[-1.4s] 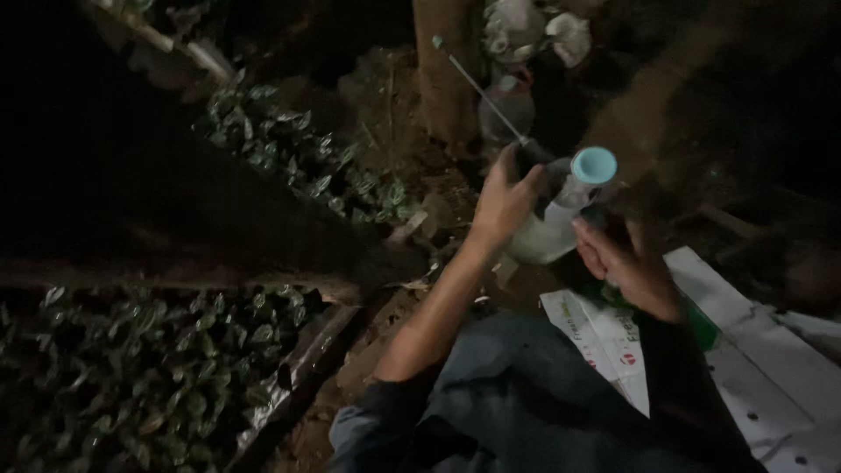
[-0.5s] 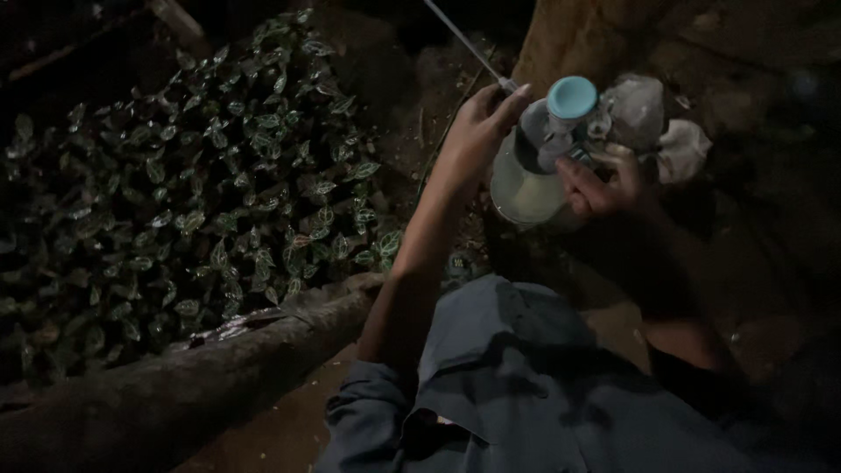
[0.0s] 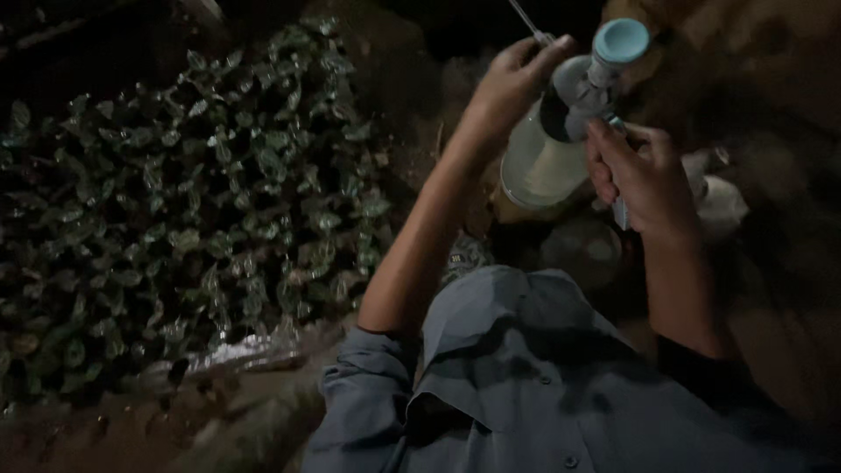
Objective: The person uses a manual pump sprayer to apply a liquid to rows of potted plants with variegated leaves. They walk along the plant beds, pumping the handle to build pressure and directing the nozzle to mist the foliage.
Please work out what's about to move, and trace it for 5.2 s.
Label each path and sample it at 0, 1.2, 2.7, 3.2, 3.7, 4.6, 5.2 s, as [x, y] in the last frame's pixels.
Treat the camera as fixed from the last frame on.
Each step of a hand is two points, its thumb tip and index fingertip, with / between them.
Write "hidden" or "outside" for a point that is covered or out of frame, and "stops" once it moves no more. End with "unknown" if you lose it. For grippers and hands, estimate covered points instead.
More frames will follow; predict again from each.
hand pump sprayer with blue knob: [568, 118] outside outside outside outside outside outside
left hand: [563, 49]/[570, 47] outside outside outside outside outside outside
right hand: [598, 124]/[600, 163] outside outside outside outside outside outside

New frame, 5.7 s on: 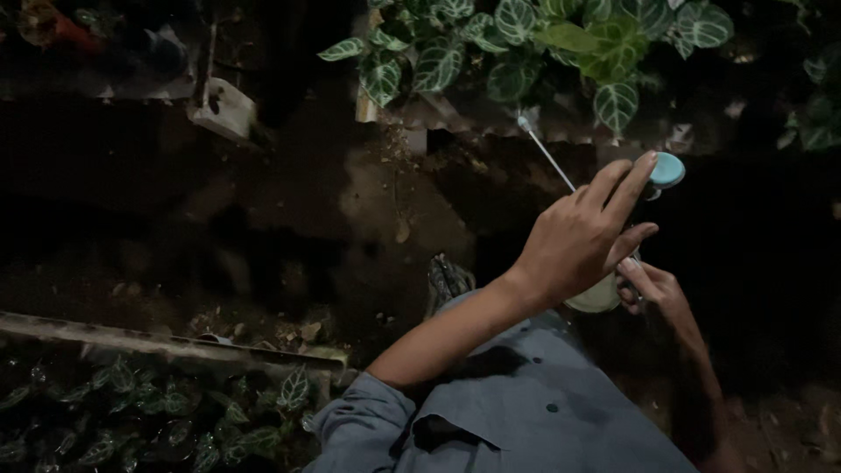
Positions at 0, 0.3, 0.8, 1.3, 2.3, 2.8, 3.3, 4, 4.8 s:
hand pump sprayer with blue knob: [615, 252] [667, 270] [727, 296] [732, 300] [561, 55] [542, 40] [634, 41] [674, 63] [598, 28]
left hand: [652, 232]/[649, 157] [727, 260]/[744, 187] [790, 285]/[823, 219] outside outside outside outside outside outside
right hand: [627, 261]/[613, 279] [682, 276]/[668, 296] [755, 302]/[730, 319] [731, 302]/[714, 323] [578, 76]/[567, 106] [568, 70]/[558, 98] [649, 78]/[634, 102] [687, 89]/[672, 117] [622, 31]/[605, 61]

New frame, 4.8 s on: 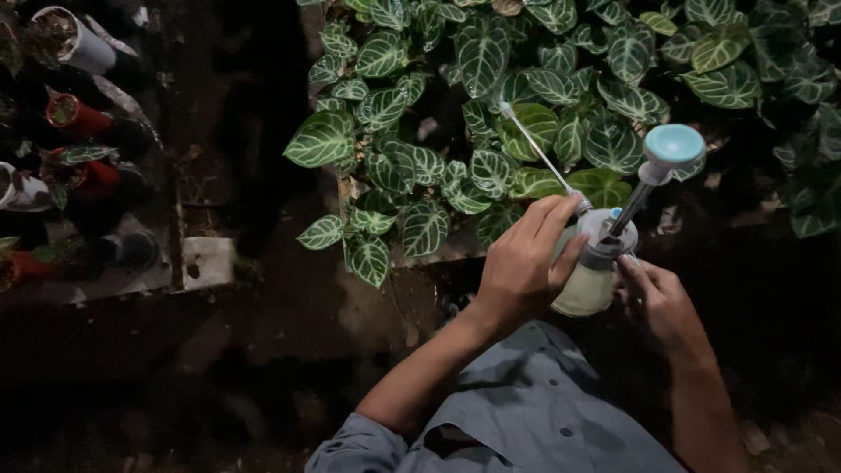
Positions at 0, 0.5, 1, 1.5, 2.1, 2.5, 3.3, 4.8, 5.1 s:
hand pump sprayer with blue knob: [599, 250] [521, 223] [558, 237] [630, 284] [734, 368] [777, 450] outside outside outside
left hand: [583, 240]/[575, 195] [474, 215]/[465, 183] [515, 196]/[508, 154] [718, 211]/[751, 136] [827, 308]/outside outside outside outside outside
right hand: [626, 258]/[616, 285] [545, 228]/[533, 245] [586, 243]/[568, 258] [663, 290]/[635, 308] [740, 389]/[713, 383] [782, 463]/[752, 453] outside/[832, 433] outside outside

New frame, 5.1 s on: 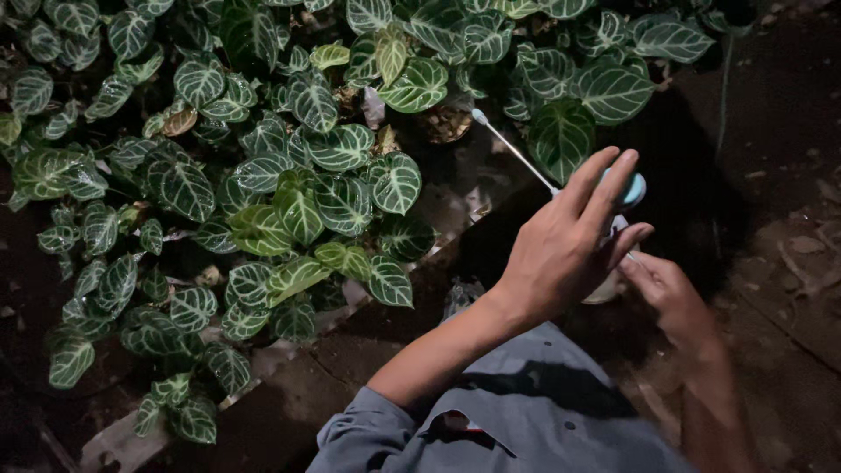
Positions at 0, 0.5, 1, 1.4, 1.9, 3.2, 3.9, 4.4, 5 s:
hand pump sprayer with blue knob: [608, 252] [625, 237] [725, 251] [834, 265] outside outside outside outside outside
left hand: [645, 232]/[629, 152] [666, 226]/[647, 152] [829, 222]/outside outside outside outside outside outside outside
right hand: [623, 259]/[605, 272] [656, 257]/[620, 261] [761, 255]/[743, 267] [821, 284]/[802, 301] outside outside outside outside outside

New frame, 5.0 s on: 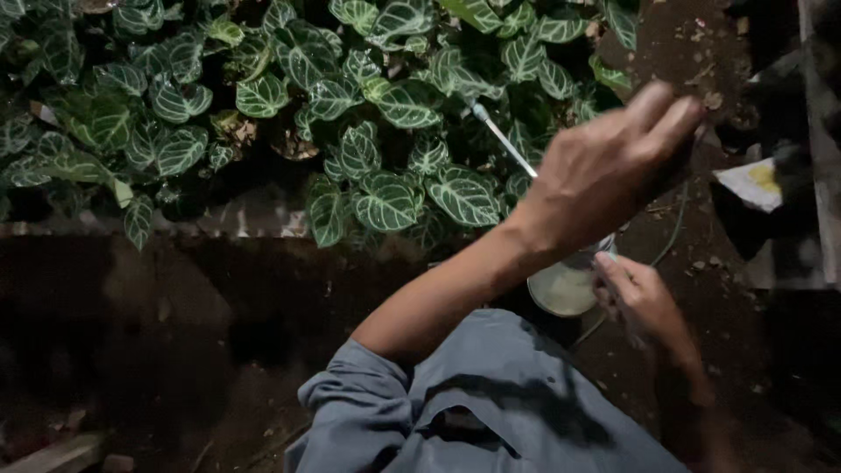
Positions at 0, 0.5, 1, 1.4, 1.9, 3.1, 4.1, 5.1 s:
hand pump sprayer with blue knob: [578, 256] [519, 172] [498, 141] [472, 124] [486, 115] [552, 194] [770, 279] outside
left hand: [683, 134]/[682, 95] [546, 85]/outside [416, 80]/[410, 65] [430, 119]/[432, 113] [412, 70]/[397, 39] [654, 114]/[643, 70] [743, 233]/[761, 238] [825, 166]/[832, 178]
right hand: [603, 259]/[597, 285] [566, 189]/[559, 216] [528, 143]/[523, 174] [506, 123]/[498, 151] [521, 117]/[509, 142] [598, 216]/[580, 233] [819, 301]/[785, 310] outside

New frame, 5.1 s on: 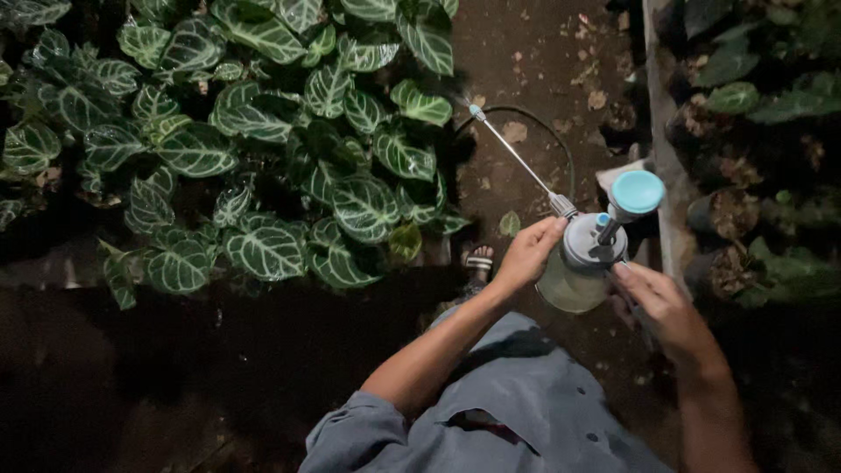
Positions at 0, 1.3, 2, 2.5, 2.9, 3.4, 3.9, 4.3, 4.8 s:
hand pump sprayer with blue knob: [587, 252] [653, 3] outside outside outside outside outside outside outside
left hand: [562, 220]/[576, 229] outside outside outside outside outside outside outside outside
right hand: [625, 273]/[609, 291] outside/[686, 11] outside outside outside outside outside outside outside

